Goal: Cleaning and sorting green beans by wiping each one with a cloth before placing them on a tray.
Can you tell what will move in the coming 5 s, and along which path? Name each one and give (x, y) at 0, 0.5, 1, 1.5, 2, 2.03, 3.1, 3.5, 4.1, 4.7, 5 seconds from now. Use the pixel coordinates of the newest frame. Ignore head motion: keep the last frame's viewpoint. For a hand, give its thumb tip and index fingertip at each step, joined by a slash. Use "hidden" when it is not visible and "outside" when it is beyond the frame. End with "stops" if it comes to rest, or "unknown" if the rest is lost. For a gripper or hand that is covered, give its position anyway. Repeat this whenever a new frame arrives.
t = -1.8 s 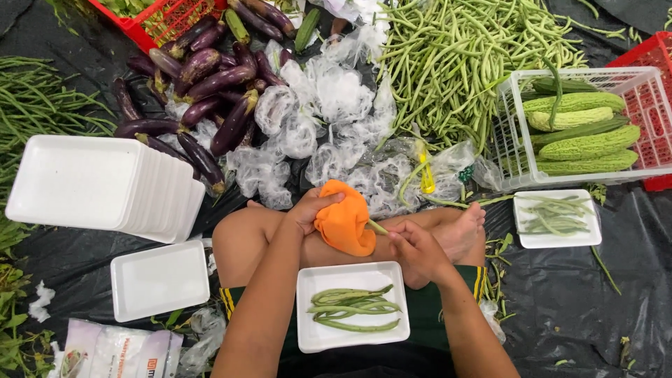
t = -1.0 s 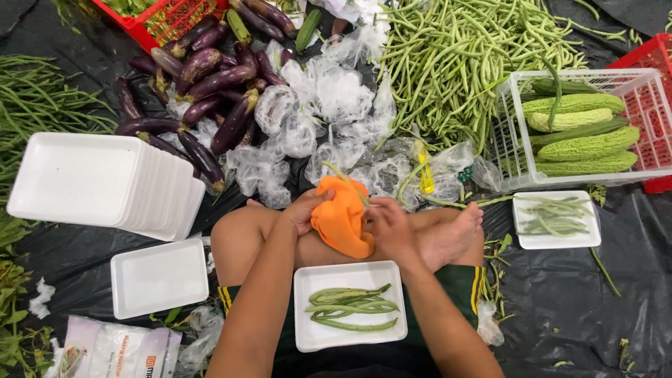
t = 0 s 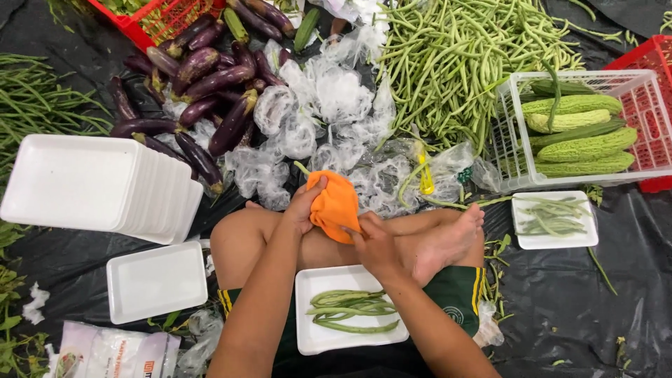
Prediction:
orange cloth: (335, 206) (325, 239) (325, 246) (344, 220) (340, 220) (340, 220) (343, 221) (343, 224) (337, 215) (337, 217) (337, 222)
single green bean: (306, 171) (337, 184) (349, 198) (363, 172) (363, 218) (363, 219) (329, 176) (365, 222) (395, 205) (337, 178) (325, 174)
left hand: (324, 177)/(328, 182) (337, 200)/(339, 201) (340, 219)/(345, 217) (336, 191)/(342, 193) (337, 192)/(339, 192) (337, 192)/(338, 192) (340, 195)/(343, 194) (346, 198)/(347, 198) (315, 175)/(332, 180) (325, 180)/(340, 185) (343, 201)/(343, 184)
right hand: (340, 228)/(355, 237) (359, 200)/(351, 184) (355, 189)/(350, 194) (369, 190)/(373, 184) (364, 228)/(354, 214) (366, 229)/(354, 214) (354, 206)/(347, 196) (366, 229)/(358, 217) (402, 221)/(402, 200) (344, 204)/(342, 190) (341, 205)/(337, 194)

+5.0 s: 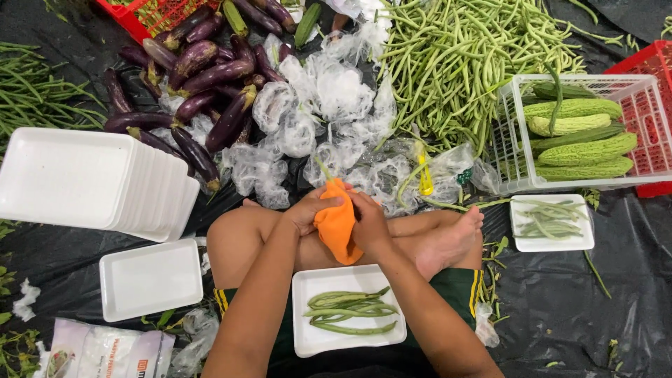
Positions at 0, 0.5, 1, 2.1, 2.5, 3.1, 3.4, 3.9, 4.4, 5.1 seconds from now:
single green bean: (327, 173) (363, 227) (404, 214) (373, 243) (397, 303) (369, 191) (330, 178) (365, 240) (375, 187) (366, 238)
left hand: (344, 201)/(345, 184) (345, 199)/(345, 194) (332, 181)/(338, 177) (325, 185)/(332, 189) (327, 185)/(336, 191) (336, 194)/(341, 189) (339, 201)/(340, 200) (332, 192)/(333, 193) (330, 191)/(335, 190) (343, 197)/(342, 196)
right hand: (342, 205)/(338, 194) (367, 237)/(357, 225) (413, 233)/(413, 215) (384, 279)/(384, 277) (408, 333)/(408, 308) (368, 212)/(375, 191) (349, 218)/(343, 202) (383, 260)/(373, 241) (382, 212)/(383, 193) (382, 256)/(374, 240)

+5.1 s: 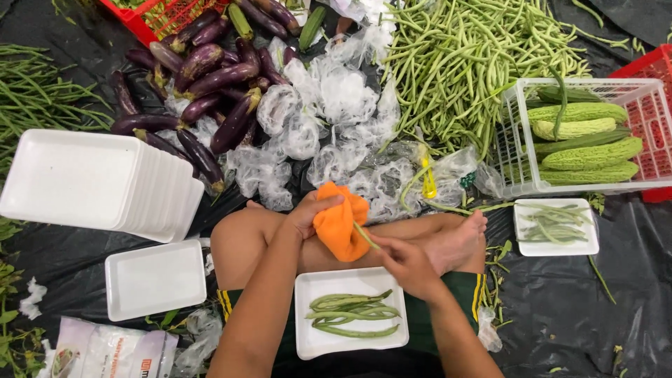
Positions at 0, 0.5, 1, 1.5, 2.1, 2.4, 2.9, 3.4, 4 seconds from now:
orange cloth: (341, 222) (338, 212) (351, 196) (354, 107) (391, 121) (354, 177) (329, 199) (326, 200) (336, 205)
single green bean: (366, 237) (362, 180) (356, 153) (368, 46) (366, 112) (365, 139) (337, 175) (351, 209) (370, 223)
left hand: (343, 198)/(342, 196) (331, 190)/(333, 189) (324, 176)/(315, 175) outside (408, 236)/(408, 210) (327, 175)/(324, 170) (320, 179)/(331, 179) (324, 186)/(324, 180) (336, 189)/(332, 183)
right hand: (382, 256)/(374, 239) (374, 201)/(367, 186) (355, 188)/(357, 186) (365, 102)/(363, 94) (399, 118)/(402, 116) (354, 175)/(363, 167) (331, 195)/(333, 180) (339, 203)/(335, 198) (365, 228)/(361, 220)

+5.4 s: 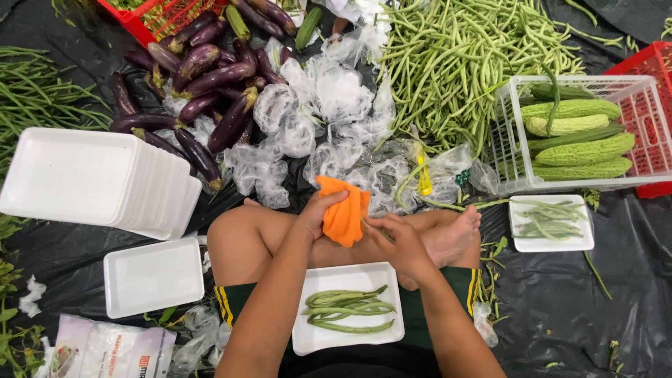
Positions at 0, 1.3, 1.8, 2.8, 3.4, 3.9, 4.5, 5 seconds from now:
single green bean: (371, 227) (384, 233) (399, 230) (371, 221) (360, 193) (347, 173) (338, 175) (370, 211)
left hand: (348, 195)/(346, 188) (354, 196)/(351, 194) (339, 183)/(340, 185) (341, 181)/(344, 189) (345, 184)/(347, 180) (342, 182)/(334, 186) (361, 198)/(356, 190) (356, 191)/(352, 186)
right hand: (364, 231)/(360, 222) (379, 237)/(368, 224) (418, 241)/(408, 231) (383, 235)/(372, 222) (368, 207)/(365, 194) (364, 207)/(362, 195) (363, 212)/(355, 200) (377, 215)/(369, 205)

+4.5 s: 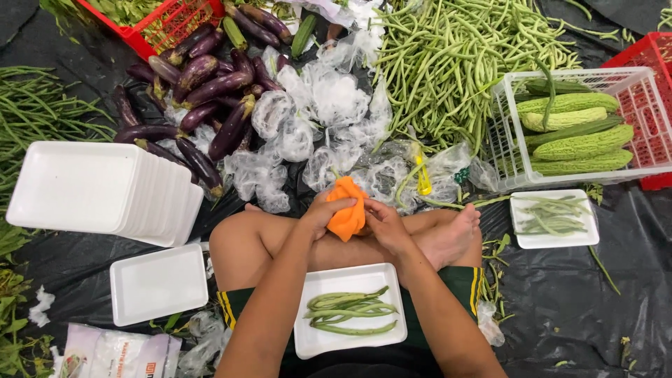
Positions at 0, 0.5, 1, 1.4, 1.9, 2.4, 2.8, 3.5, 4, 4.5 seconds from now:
single green bean: (336, 175) (369, 210) (380, 180) (368, 213) (393, 231) (362, 207) (393, 225) (370, 224) (394, 193) (367, 181)
left hand: (359, 197)/(355, 189) (354, 190)/(350, 185) (347, 192)/(340, 181) (352, 194)/(350, 187) (339, 186)/(341, 181) (344, 191)/(345, 184) (338, 186)/(341, 180) (352, 196)/(353, 190) (327, 177)/(336, 176) (332, 181)/(342, 179)
right hand: (362, 212)/(354, 199) (376, 214)/(368, 204) (393, 194)/(389, 179) (374, 215)/(365, 206) (421, 234)/(409, 225) (377, 224)/(364, 208) (422, 235)/(411, 225) (368, 234)/(357, 218) (409, 217)/(404, 198) (352, 196)/(344, 178)

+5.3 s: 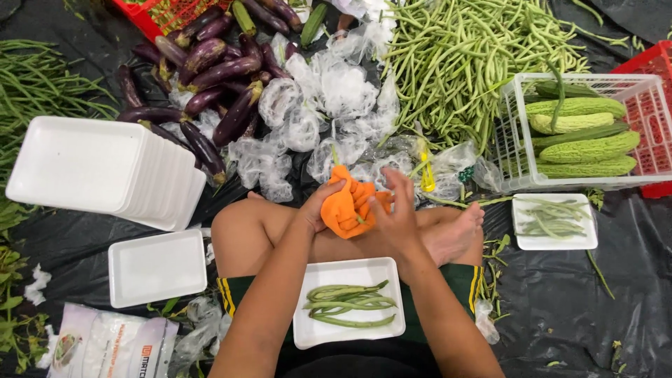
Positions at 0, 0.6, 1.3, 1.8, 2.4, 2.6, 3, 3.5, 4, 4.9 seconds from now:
orange cloth: (349, 204) (352, 209) (339, 196) (335, 233) (345, 234) (344, 234) (351, 197) stops
single green bean: (337, 160) (348, 187) (340, 192) (361, 190) (393, 177) (401, 174) (367, 171) (334, 169) (360, 208) hidden
left hand: (345, 181)/(351, 180) (353, 189)/(355, 185) (320, 167)/(337, 172) (347, 202)/(356, 210) (350, 211)/(358, 212) (349, 210)/(357, 210) (341, 174)/(351, 175) (345, 187)/(345, 182) (335, 179)/(337, 178) (342, 184)/(343, 185)
right hand: (369, 199)/(381, 171) (368, 204)/(366, 211) (374, 205)/(373, 211) (376, 196)/(362, 192) (396, 171)/(396, 178) (430, 163)/(426, 172) (378, 185)/(381, 186) (363, 212)/(353, 198) (378, 231)/(369, 224) (362, 219)/(349, 209)

